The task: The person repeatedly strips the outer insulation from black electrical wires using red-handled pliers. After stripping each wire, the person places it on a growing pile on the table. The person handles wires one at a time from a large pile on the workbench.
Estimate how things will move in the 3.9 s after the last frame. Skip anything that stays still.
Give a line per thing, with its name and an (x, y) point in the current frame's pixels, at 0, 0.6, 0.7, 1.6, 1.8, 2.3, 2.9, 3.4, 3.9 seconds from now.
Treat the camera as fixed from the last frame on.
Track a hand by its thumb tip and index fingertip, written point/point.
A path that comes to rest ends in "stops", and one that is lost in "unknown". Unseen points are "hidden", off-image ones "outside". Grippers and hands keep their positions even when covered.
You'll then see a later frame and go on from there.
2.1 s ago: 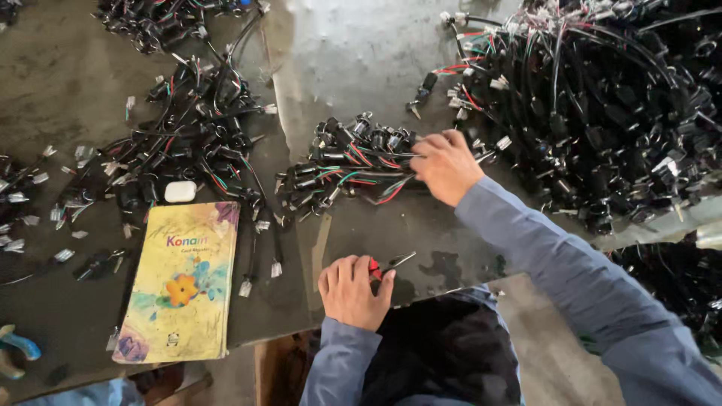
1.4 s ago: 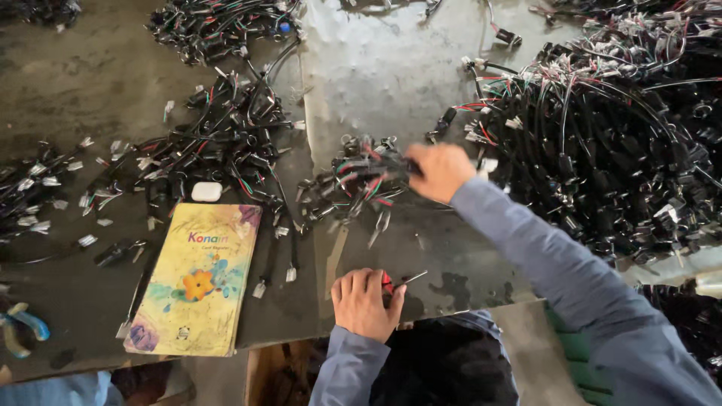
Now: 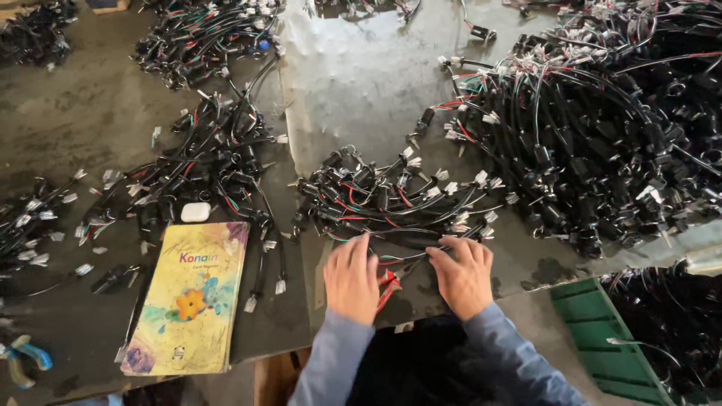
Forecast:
black wire with key switch and white connectors: (403, 239) (387, 288) (427, 324) (375, 326) (349, 355) (367, 353) (344, 337) (367, 328) (370, 324)
left hand: (375, 260)/(365, 238) (355, 333)/(370, 318) (405, 352)/(413, 348) (374, 352)/(394, 366) (360, 364)/(385, 364) (372, 362)/(388, 361) (337, 343)/(358, 350) (405, 370)/(395, 350) (402, 368)/(387, 347)
right hand: (433, 260)/(428, 248) (449, 259)/(448, 253) (469, 285)/(444, 281) (418, 398)/(405, 366) (407, 403)/(403, 380) (413, 384)/(402, 382) (405, 395)/(402, 383) (411, 384)/(403, 366) (409, 382)/(404, 357)

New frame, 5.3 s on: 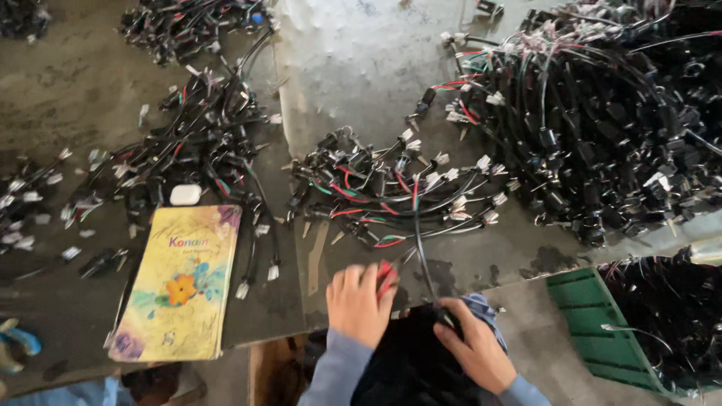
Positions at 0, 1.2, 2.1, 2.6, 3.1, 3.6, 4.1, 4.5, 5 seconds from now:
red-handled pliers: (386, 275) (403, 375) (407, 362) (403, 371) (391, 277) (394, 260) stops
black wire with key switch and white connectors: (424, 265) (385, 298) (373, 314) (382, 313) hidden hidden hidden hidden hidden
black wire with key switch and white connectors: (429, 235) (429, 235) (429, 235) (429, 235) (429, 235) (432, 228) (432, 283) (436, 281) (421, 305)
left hand: (394, 289)/(376, 264) (404, 378)/(394, 365) (419, 363)/(411, 338) (416, 373)/(404, 362) (395, 289)/(384, 260) (400, 265)/(395, 238) (333, 316)/(376, 302) (365, 320)/(382, 309) (402, 329)/(408, 310)
right hand: (438, 330)/(440, 304) (422, 356)/(418, 333) (431, 376)/(430, 352) (416, 363)/(425, 347) (474, 313)/(487, 290) (424, 353)/(420, 325) (407, 365)/(402, 343) (414, 360)/(417, 327) (403, 392)/(401, 356)

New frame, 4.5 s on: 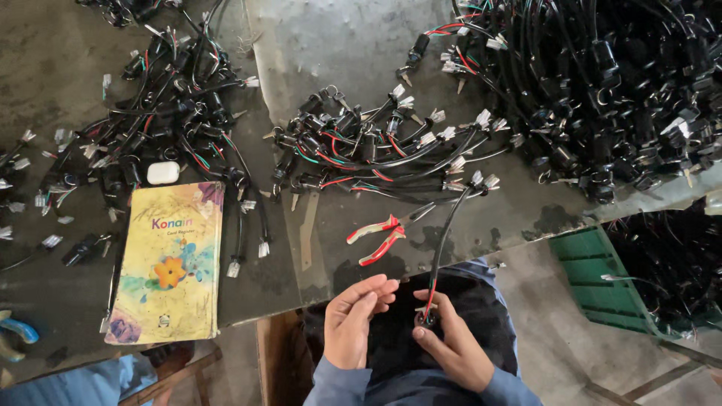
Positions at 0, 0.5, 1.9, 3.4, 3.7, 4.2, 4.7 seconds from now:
black wire with key switch and white connectors: (438, 250) (422, 276) (438, 320) (356, 272) (378, 278) (359, 286) (411, 270)
left hand: (364, 294)/(382, 282) (403, 302)/(410, 282) (428, 334)/(428, 327) (394, 327)/(384, 306) (406, 335)/(390, 298) (407, 345)/(410, 326) (418, 304)/(392, 263)
right hand: (417, 332)/(418, 298) (406, 363)/(403, 328) (471, 273)/(450, 288) (404, 340)/(400, 320) (411, 333)/(411, 309) (416, 343)/(418, 327) (437, 333)/(434, 307)

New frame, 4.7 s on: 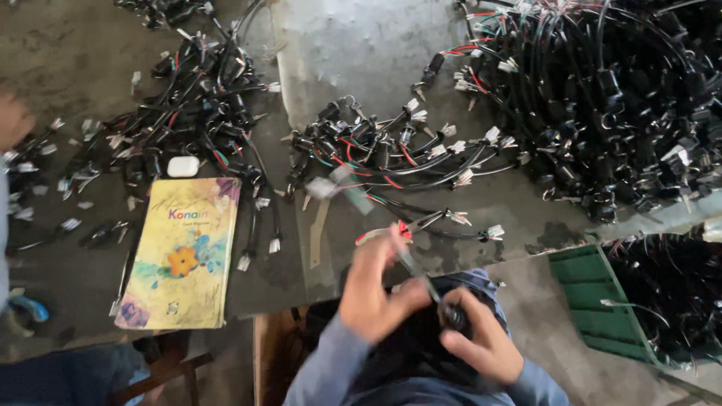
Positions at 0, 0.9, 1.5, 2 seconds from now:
red-handled pliers: (397, 235) (412, 325) (402, 337) (412, 335)
black wire with key switch and white connectors: (415, 271) (376, 270) (384, 267) (385, 271)
left hand: (421, 302)/(398, 262) (425, 336)/(419, 324) (411, 346)/(398, 336) (422, 338)/(412, 328)
right hand: (438, 332)/(436, 308) (430, 332)/(419, 301) (424, 324)/(416, 299) (427, 327)/(431, 307)

